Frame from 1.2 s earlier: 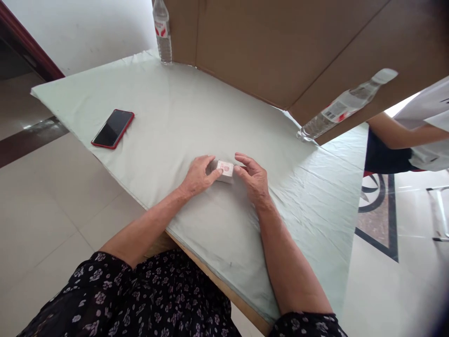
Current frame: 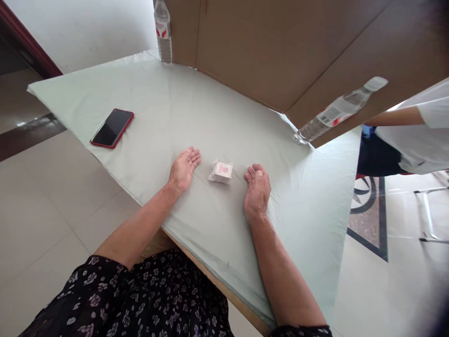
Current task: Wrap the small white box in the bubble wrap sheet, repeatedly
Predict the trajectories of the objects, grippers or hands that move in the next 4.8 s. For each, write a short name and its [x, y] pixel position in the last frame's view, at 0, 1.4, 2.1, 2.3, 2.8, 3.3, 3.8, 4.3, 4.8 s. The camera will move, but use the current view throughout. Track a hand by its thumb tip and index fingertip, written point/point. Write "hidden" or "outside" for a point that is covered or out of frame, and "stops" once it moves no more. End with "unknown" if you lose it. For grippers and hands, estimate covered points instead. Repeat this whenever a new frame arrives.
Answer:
small white box with red logo: [223, 172] [224, 176] [217, 183] [216, 181] [225, 177] [224, 175] [224, 175] [224, 175] [278, 170]
translucent bubble wrap sheet: [221, 172] [225, 171] [225, 170] [225, 169] [229, 165] [229, 163] [229, 166] [222, 180] [221, 175]
left hand: [192, 150]/[195, 146] [224, 179]/[221, 153] [220, 164]/[223, 160] [217, 161]/[222, 159] [221, 171]/[215, 161] [193, 159]/[195, 155] [213, 166]/[212, 151] [211, 181]/[214, 167] [213, 187]/[213, 164]
right hand: [259, 171]/[253, 164] [234, 151]/[230, 155] [250, 132]/[248, 137] [226, 163]/[235, 165] [241, 164]/[239, 168] [251, 166]/[255, 161] [256, 160]/[242, 163] [232, 178]/[233, 175] [271, 171]/[279, 163]

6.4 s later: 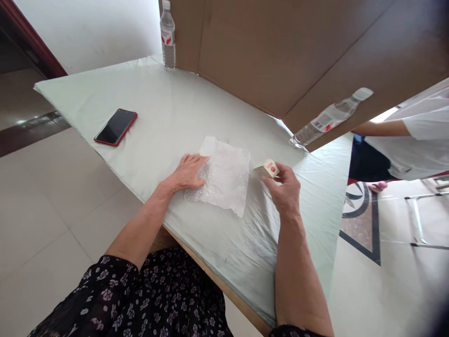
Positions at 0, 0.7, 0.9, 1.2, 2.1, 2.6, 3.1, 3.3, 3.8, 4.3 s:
small white box with red logo: [267, 169] [224, 174] [223, 174] [221, 172] [221, 174] [226, 175] [227, 176] [225, 177] [220, 178] hidden
translucent bubble wrap sheet: [221, 175] [219, 175] [219, 174] [219, 173] [220, 171] [226, 166] [226, 166] [225, 166] [224, 164] [220, 164]
left hand: [201, 180]/[211, 160] [201, 180]/[210, 161] [200, 179]/[210, 163] [200, 180]/[210, 163] [207, 193]/[211, 194] [218, 177]/[217, 179] [220, 170]/[218, 171] [220, 172]/[217, 174] [220, 172]/[216, 173] [196, 165]/[193, 161]
right hand: [260, 176]/[269, 165] [224, 182]/[225, 163] [224, 182]/[227, 161] [223, 182]/[228, 160] [224, 181]/[225, 164] [238, 178]/[233, 165] [235, 175]/[236, 179] [235, 176]/[236, 181] [225, 179]/[218, 176] [217, 182]/[213, 174]

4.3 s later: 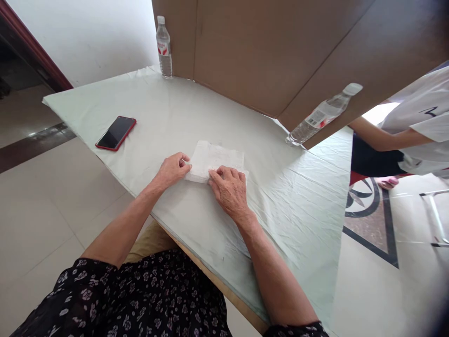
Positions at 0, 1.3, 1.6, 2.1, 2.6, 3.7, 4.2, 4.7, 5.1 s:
translucent bubble wrap sheet: [215, 164] [220, 162] [221, 161] [226, 162] [229, 167] [223, 162] [222, 160] stops
left hand: [191, 165]/[189, 162] [201, 174]/[198, 171] [206, 171]/[204, 168] [210, 172]/[215, 170] [212, 174]/[217, 176] [218, 176]/[224, 168] [219, 177]/[225, 166] [218, 178]/[224, 171] [218, 178]/[226, 175]
right hand: [213, 181]/[209, 174] [213, 179]/[210, 175] [213, 178]/[209, 175] [216, 182]/[212, 178] [246, 181]/[253, 177] [224, 174]/[225, 159] [228, 175]/[224, 157] [225, 160]/[231, 162] [222, 158]/[230, 161]

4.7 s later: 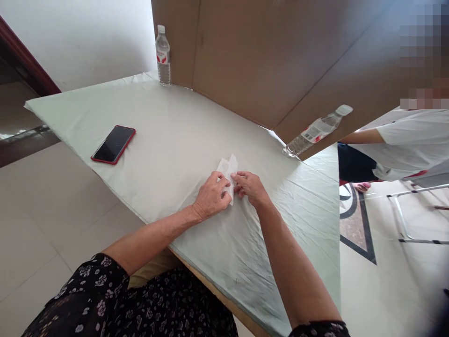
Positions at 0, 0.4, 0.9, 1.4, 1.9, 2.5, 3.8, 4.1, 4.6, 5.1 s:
small white box with red logo: hidden [226, 194] [224, 191] [226, 195] [225, 196] [222, 199] [216, 193] [221, 191] stops
translucent bubble wrap sheet: [227, 176] [225, 173] [230, 174] [229, 194] [227, 194] [223, 191] [216, 191] [220, 192] stops
left hand: [224, 193]/[229, 186] [224, 194]/[231, 190] [222, 190]/[223, 178] [224, 192]/[222, 185] [220, 194]/[221, 188] [224, 191]/[221, 173] [218, 184]/[220, 174] [218, 184]/[220, 174] [217, 189]/[220, 173] [214, 190]/[219, 173]
right hand: [229, 174]/[234, 176] [226, 172]/[234, 175] [230, 171]/[229, 167] [230, 195]/[226, 192] [230, 196]/[226, 189] [229, 191]/[224, 186] [221, 191]/[217, 188] [226, 196]/[232, 176] [220, 197]/[224, 178] [220, 197]/[223, 179]

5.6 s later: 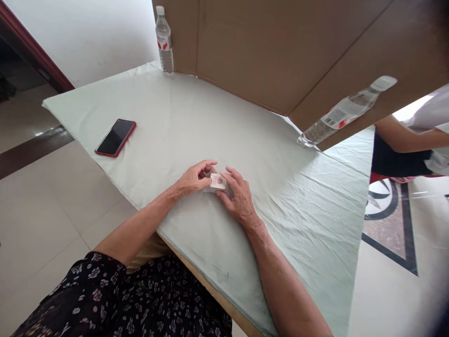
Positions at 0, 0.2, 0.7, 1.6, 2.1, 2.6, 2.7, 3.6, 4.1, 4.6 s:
small white box with red logo: [218, 182] [218, 183] [216, 181] [207, 192] [208, 188] [217, 186] [217, 185] [216, 182] [216, 182] [272, 183]
translucent bubble wrap sheet: [217, 183] [217, 184] [216, 183] [221, 177] [220, 173] [225, 171] [224, 171] [219, 172] [216, 185] [216, 183]
left hand: [211, 182]/[218, 164] [208, 179]/[214, 162] [211, 190]/[220, 164] [217, 182]/[218, 156] [213, 174]/[218, 166] [217, 180]/[210, 172] [214, 178]/[209, 172] [205, 168]/[205, 154] [204, 183]/[211, 170] [207, 196]/[214, 170]
right hand: [218, 191]/[220, 172] [223, 190]/[235, 165] [224, 183]/[220, 179] [244, 132]/[240, 137] [234, 151]/[241, 150] [237, 166]/[232, 168] [237, 166]/[233, 168] [245, 162]/[237, 164] [222, 189]/[223, 180] [268, 184]/[278, 172]

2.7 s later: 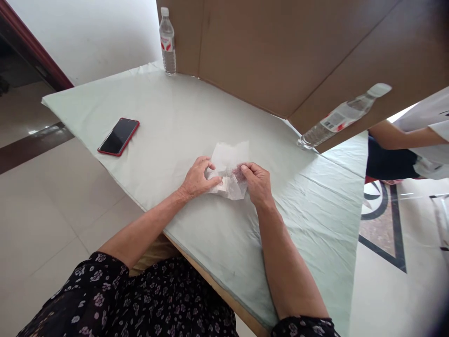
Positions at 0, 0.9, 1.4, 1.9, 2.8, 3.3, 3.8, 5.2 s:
small white box with red logo: [223, 185] [222, 182] [222, 182] [275, 184] [278, 189] [280, 187] [224, 178] [221, 181]
translucent bubble wrap sheet: [229, 171] [224, 173] [221, 186] [221, 184] [220, 178] [221, 181] [219, 180] [219, 174]
left hand: [218, 179]/[214, 172] [211, 168]/[211, 154] [209, 183]/[216, 170] [211, 196]/[218, 170] [207, 197]/[211, 167] [206, 185]/[210, 163] [204, 186]/[210, 166] [210, 181]/[216, 169]
right hand: [242, 166]/[238, 169] [251, 163]/[242, 165] [228, 189]/[228, 181] [271, 184]/[281, 173] [220, 207]/[226, 181] [274, 190]/[283, 177] [225, 185]/[226, 169] [227, 200]/[223, 201]

